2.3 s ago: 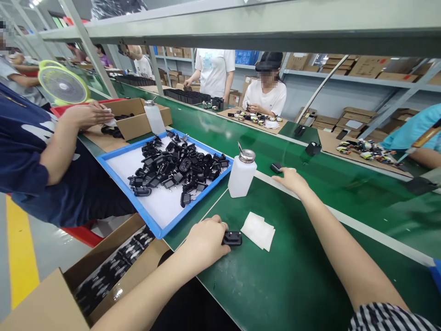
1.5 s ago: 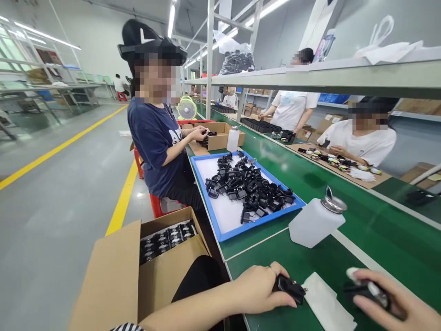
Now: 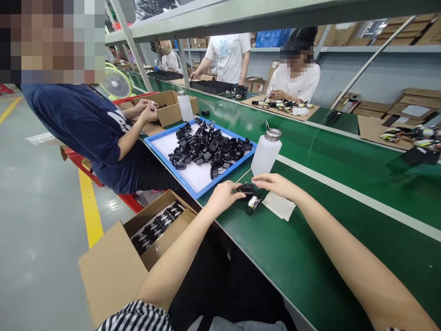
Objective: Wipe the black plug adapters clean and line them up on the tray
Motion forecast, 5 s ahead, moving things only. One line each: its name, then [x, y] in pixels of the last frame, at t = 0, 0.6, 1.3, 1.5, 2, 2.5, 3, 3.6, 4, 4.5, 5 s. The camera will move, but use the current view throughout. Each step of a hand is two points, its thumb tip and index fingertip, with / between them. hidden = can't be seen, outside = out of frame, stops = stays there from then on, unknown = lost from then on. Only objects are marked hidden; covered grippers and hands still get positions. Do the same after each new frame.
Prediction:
black plug adapter: [248, 190] [245, 184] [246, 195] [245, 202] [250, 211] [241, 185] stops
black plug adapter body: [253, 204] [253, 204] [253, 204] [253, 204] [253, 204] [253, 204] [248, 207] [255, 207] [255, 207] [255, 207] [258, 212]
white wiping cloth: [279, 205] [279, 205] hidden hidden hidden [277, 204] [254, 200] [287, 198] stops
black pronged adapter cap: hidden hidden hidden hidden hidden hidden hidden hidden [211, 170] [248, 190] [264, 194]
left hand: [244, 193]/[242, 185] [242, 187]/[239, 182] [249, 217]/[242, 177] [246, 222]/[241, 184] [253, 230]/[245, 191] [237, 196]/[236, 190] [253, 209]/[249, 208] [226, 199]/[227, 190] [216, 174]/[213, 169] [242, 180]/[245, 183] [265, 224]/[252, 198]
right hand: [255, 185]/[250, 181] [248, 191]/[246, 174] [243, 210]/[253, 186] [241, 218]/[249, 189] [244, 222]/[254, 200] [274, 205]/[280, 202] [261, 206]/[250, 188] [296, 189]/[305, 176] [299, 194]/[297, 185] [250, 190]/[246, 185] [263, 189]/[266, 188]

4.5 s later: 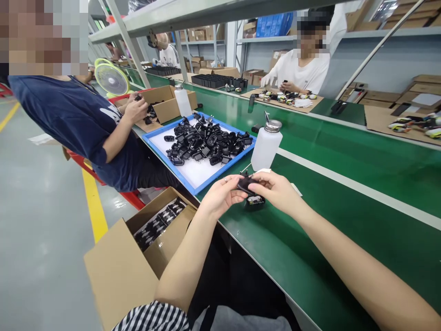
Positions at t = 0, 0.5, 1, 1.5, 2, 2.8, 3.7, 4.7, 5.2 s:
black plug adapter body: [255, 201] [257, 208] [257, 209] [258, 210] [258, 209] [254, 204] [256, 203] [255, 201] [252, 201]
black pronged adapter cap: [246, 185] [264, 189] [260, 204] [261, 205] [259, 205] [254, 201] [256, 200] stops
black plug adapter body: hidden [204, 115] [204, 115] [204, 115] [204, 115] [204, 115] [204, 115] [204, 115] [242, 121]
left hand: [240, 175]/[243, 178] [265, 220]/[252, 194] [267, 221]/[258, 198] [269, 221]/[260, 198] [265, 218]/[260, 198] [254, 211]/[257, 195] [251, 208]/[247, 204] [253, 208]/[250, 199] [257, 205]/[254, 193]
right hand: [248, 185]/[244, 180] [263, 184]/[266, 183] [259, 203]/[259, 197] [259, 204]/[259, 202] [256, 206]/[257, 204] [258, 209]/[252, 196] [256, 209]/[256, 202] [257, 208]/[259, 201] [339, 163]/[344, 159]

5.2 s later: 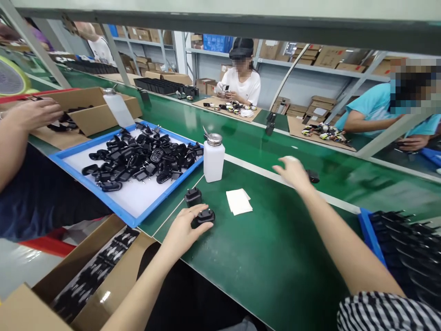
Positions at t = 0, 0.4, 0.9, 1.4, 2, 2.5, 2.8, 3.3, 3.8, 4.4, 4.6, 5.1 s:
black plug adapter: [193, 197] [193, 197] [193, 197] [193, 197] [191, 200] [286, 250] hidden hidden hidden hidden hidden hidden
black plug adapter body: [203, 219] [203, 218] [202, 216] [202, 216] [195, 211] [300, 292] hidden hidden hidden hidden hidden hidden
black pronged adapter cap: [205, 215] [204, 214] [201, 213] [201, 213] [195, 208] [314, 305] hidden hidden hidden hidden hidden hidden
black plug adapter body: [313, 177] [302, 166] hidden hidden [214, 221] [227, 231] [235, 237] [218, 242] [213, 239] [187, 226] [195, 222] [202, 221]
black plug adapter body: [184, 138] [206, 138] [223, 138] [237, 140] [217, 214] [222, 214] [225, 215] [222, 216] [222, 216] [215, 212] [213, 224] [209, 231]
left hand: [208, 222]/[206, 208] [208, 219]/[206, 209] [191, 230]/[185, 218] [204, 229]/[171, 192] [201, 217]/[182, 189] [274, 293]/[251, 212] [233, 227]/[221, 199] [220, 246]/[215, 231] [216, 246]/[212, 229] [200, 230]/[193, 216] [199, 228]/[196, 212] [214, 237]/[192, 205]
right hand: [271, 167]/[275, 163] [295, 169]/[295, 166] [220, 140]/[225, 137] [230, 141]/[237, 140] [221, 221]/[220, 199] [295, 327]/[281, 238] unknown

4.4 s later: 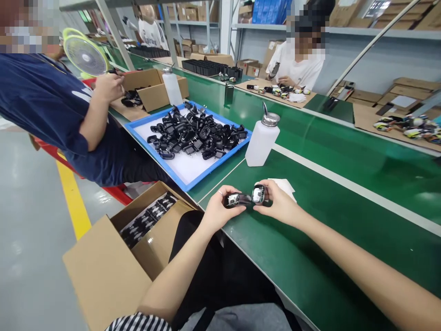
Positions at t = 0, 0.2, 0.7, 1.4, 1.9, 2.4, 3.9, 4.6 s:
white wiping cloth: [285, 188] [285, 188] [280, 191] [242, 195] [280, 200] stops
black plug adapter body: [236, 200] [239, 199] [246, 200] [247, 199] [248, 199] [248, 199] [260, 189] [255, 190]
black plug adapter body: [259, 194] [256, 205] [253, 210] [249, 211] [255, 214] stops
black pronged adapter cap: hidden hidden hidden hidden hidden [206, 153] [270, 181] [262, 187]
left hand: [245, 207]/[239, 193] [241, 206]/[239, 190] [255, 218]/[236, 183] [251, 219]/[228, 175] [235, 215]/[231, 180] [204, 157]/[205, 155] [269, 202]/[263, 182] [260, 201]/[258, 180]
right hand: [254, 206]/[254, 185] [247, 216]/[256, 190] [272, 196]/[267, 185] [248, 198]/[235, 190] [283, 182]/[291, 166] [295, 180]/[296, 170] [265, 182]/[274, 185] [260, 191]/[259, 186]

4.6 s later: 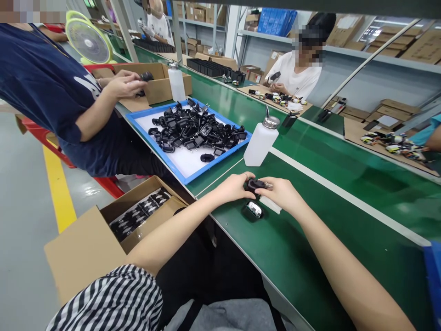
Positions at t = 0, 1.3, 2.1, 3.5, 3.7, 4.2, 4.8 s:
black plug adapter body: [252, 187] [247, 181] stops
black plug adapter body: [254, 211] [254, 211] [252, 208] [261, 210] [261, 209] [262, 207] [250, 187]
black pronged adapter cap: [258, 184] [249, 176] stops
black pronged adapter cap: hidden hidden [267, 192] [264, 206] [263, 206] [265, 204] [254, 182]
left hand: [256, 197]/[255, 178] [214, 158]/[220, 146] [253, 218]/[252, 197] [257, 212]/[250, 210] [256, 211]/[255, 205] [256, 215]/[251, 208] [245, 204]/[234, 170]
right hand: [256, 188]/[255, 183] [251, 181]/[251, 170] [267, 193]/[265, 195] [263, 213]/[264, 210] [263, 212]/[266, 210] [262, 214]/[263, 212] [251, 198]/[254, 179]

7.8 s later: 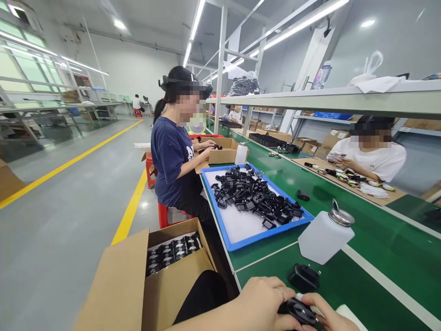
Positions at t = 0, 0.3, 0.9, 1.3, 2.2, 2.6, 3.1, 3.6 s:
black plug adapter body: [298, 313] [306, 312] [307, 312] [305, 316] [299, 315] [302, 324] hidden hidden
black pronged adapter cap: [302, 310] [307, 309] [309, 309] [307, 312] [304, 314] [306, 322] hidden hidden
black plug adapter body: [302, 196] [302, 196] [302, 196] [302, 196] [302, 196] [386, 241] [357, 251] [337, 263]
left hand: outside/[299, 299] [297, 329]/[289, 317] [294, 328]/[283, 318] [296, 330]/[284, 317] outside/[310, 313] outside/[312, 321] unknown

